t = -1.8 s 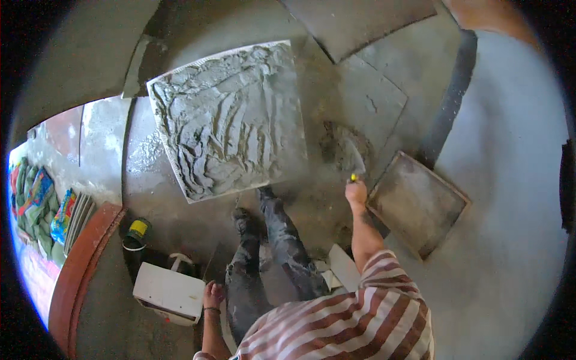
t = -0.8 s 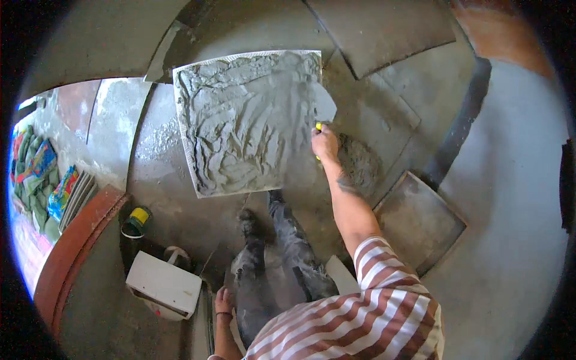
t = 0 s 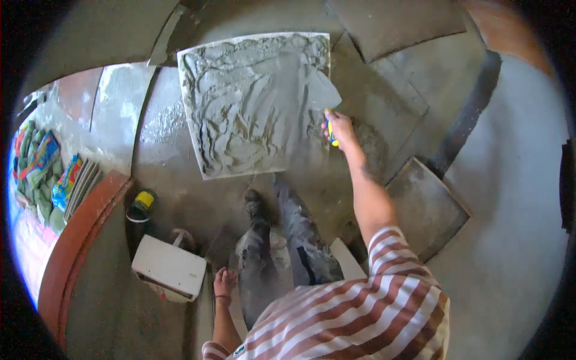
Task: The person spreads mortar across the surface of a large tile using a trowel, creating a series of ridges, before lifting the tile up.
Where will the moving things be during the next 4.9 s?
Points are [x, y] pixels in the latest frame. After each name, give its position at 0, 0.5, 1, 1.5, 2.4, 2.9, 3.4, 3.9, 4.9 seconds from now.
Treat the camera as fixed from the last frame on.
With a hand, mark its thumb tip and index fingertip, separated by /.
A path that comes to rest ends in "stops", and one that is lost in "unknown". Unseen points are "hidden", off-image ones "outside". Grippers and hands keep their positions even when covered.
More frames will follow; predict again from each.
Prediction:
trowel with yellow and blue handle: [327, 105] [311, 172] [294, 183] [245, 177] [331, 180] [318, 191] [318, 191] [318, 191] [327, 187]
left hand: [223, 270]/[224, 266] [221, 266]/[220, 261] [208, 270]/[208, 265] [207, 272]/[208, 267] [207, 220]/[203, 214] [186, 181]/[181, 177] [180, 129]/[188, 132] [179, 121]/[175, 117] [211, 206]/[209, 204]
right hand: [323, 110]/[321, 116] [309, 178]/[308, 183] [286, 188]/[285, 191] [245, 179]/[243, 185] [326, 183]/[331, 183] [338, 135]/[341, 138] [340, 107]/[335, 109] [342, 105]/[336, 104] [316, 189]/[319, 191]

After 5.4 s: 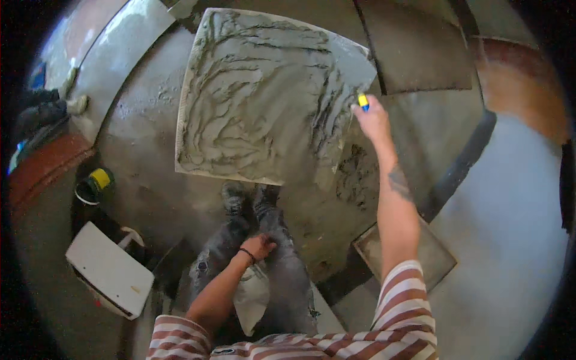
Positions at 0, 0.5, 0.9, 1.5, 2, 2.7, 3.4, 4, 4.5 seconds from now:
trowel with yellow and blue handle: [360, 85] [324, 114] [275, 137] [356, 205] [260, 171] [294, 125] [306, 133] [311, 73] [334, 117]
left hand: [275, 240]/[269, 234] [260, 219]/[258, 215] [241, 214]/[243, 211] [170, 234]/[168, 228] [225, 269]/[214, 254] [223, 264]/[210, 253] [224, 258]/[214, 249] [232, 258]/[222, 251] [230, 257]/[222, 249]
right hand: [355, 104]/[365, 96] [308, 126]/[315, 119] [265, 149]/[271, 150] [344, 218]/[350, 219] [257, 183]/[266, 183] [292, 131]/[293, 139] [302, 142]/[306, 149] [305, 84]/[306, 93] [337, 126]/[341, 133]

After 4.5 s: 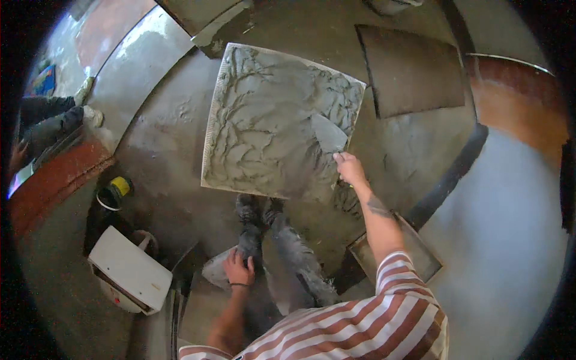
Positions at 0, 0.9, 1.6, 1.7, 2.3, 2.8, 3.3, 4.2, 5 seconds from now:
trowel with yellow and blue handle: [334, 147] [322, 119] [321, 141] [305, 136] [325, 192] [274, 215] [281, 245] [268, 225] [316, 209]
left hand: [248, 257]/[241, 250] [246, 256]/[238, 250] [251, 254]/[243, 247] [248, 255]/[240, 249] [236, 259]/[230, 250] [231, 269]/[226, 259] [237, 271]/[234, 262] [237, 271]/[234, 262] [242, 268]/[237, 260]
right hand: [336, 154]/[339, 158] [331, 118]/[319, 124] [333, 144]/[320, 145] [311, 140]/[298, 144] [326, 200]/[322, 205] [274, 218]/[271, 223] [276, 252]/[279, 251] [263, 226]/[269, 222] [320, 219]/[326, 216]

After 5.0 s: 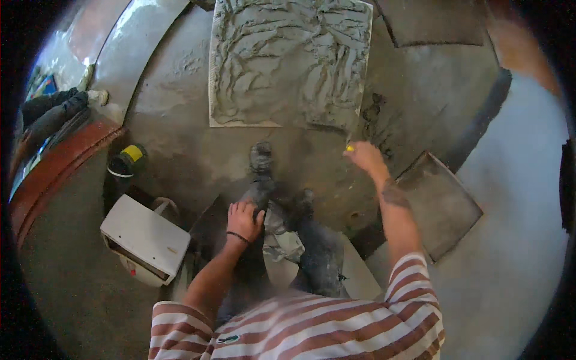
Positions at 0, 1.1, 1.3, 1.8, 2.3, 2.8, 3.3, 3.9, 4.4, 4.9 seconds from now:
trowel with yellow and blue handle: [342, 136] [344, 113] [338, 83] [341, 113] [354, 101] [335, 101] [336, 109] [329, 120] [318, 120] [308, 112]
left hand: [260, 211]/[254, 203] [274, 217]/[257, 208] [280, 213]/[263, 204] [274, 216]/[256, 207] [279, 208]/[263, 199] [275, 212]/[259, 204] [279, 211]/[262, 203] [279, 210]/[262, 200] [276, 210]/[259, 199] [271, 211]/[255, 199]
right hand: [348, 146]/[354, 143] [354, 116]/[359, 112] [352, 97]/[359, 92] [339, 116]/[342, 122] [346, 111]/[351, 116] [331, 108]/[336, 115] [334, 115]/[337, 122] [330, 120]/[327, 129] [320, 123]/[317, 133] [315, 114]/[303, 118]

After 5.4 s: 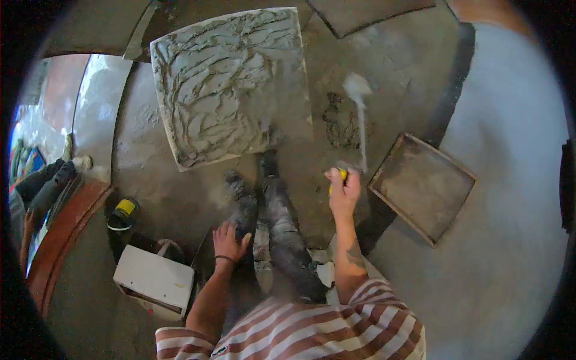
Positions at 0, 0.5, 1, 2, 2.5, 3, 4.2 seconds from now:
trowel with yellow and blue handle: [358, 153] [320, 146] [277, 142] [247, 152] [242, 130] [255, 122] [271, 114]
left hand: [248, 233]/[234, 221] [251, 235]/[237, 223] [251, 239]/[238, 231] stops
right hand: [335, 163]/[332, 167] [315, 151]/[318, 158] [272, 144]/[274, 153] [256, 152]/[263, 151] [249, 142]/[258, 135] [264, 129]/[273, 120] [276, 121]/[284, 124]

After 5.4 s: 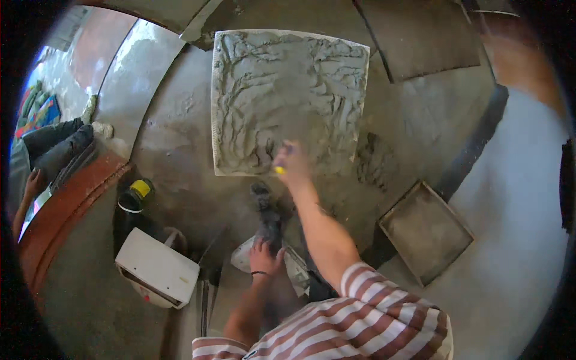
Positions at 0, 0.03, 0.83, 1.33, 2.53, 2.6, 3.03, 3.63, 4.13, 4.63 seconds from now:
trowel with yellow and blue handle: [290, 137] [276, 134] [290, 105] [282, 108] [245, 162] [255, 150] [251, 166] [253, 187] [260, 155] [287, 167]
right hand: [296, 140]/[288, 142] [285, 134]/[278, 137] [298, 112]/[307, 108] [287, 105]/[286, 115] [248, 158]/[251, 164] [254, 153]/[256, 159] [253, 166]/[255, 174] [253, 188]/[258, 194] [264, 155]/[268, 163] [294, 172]/[302, 172]

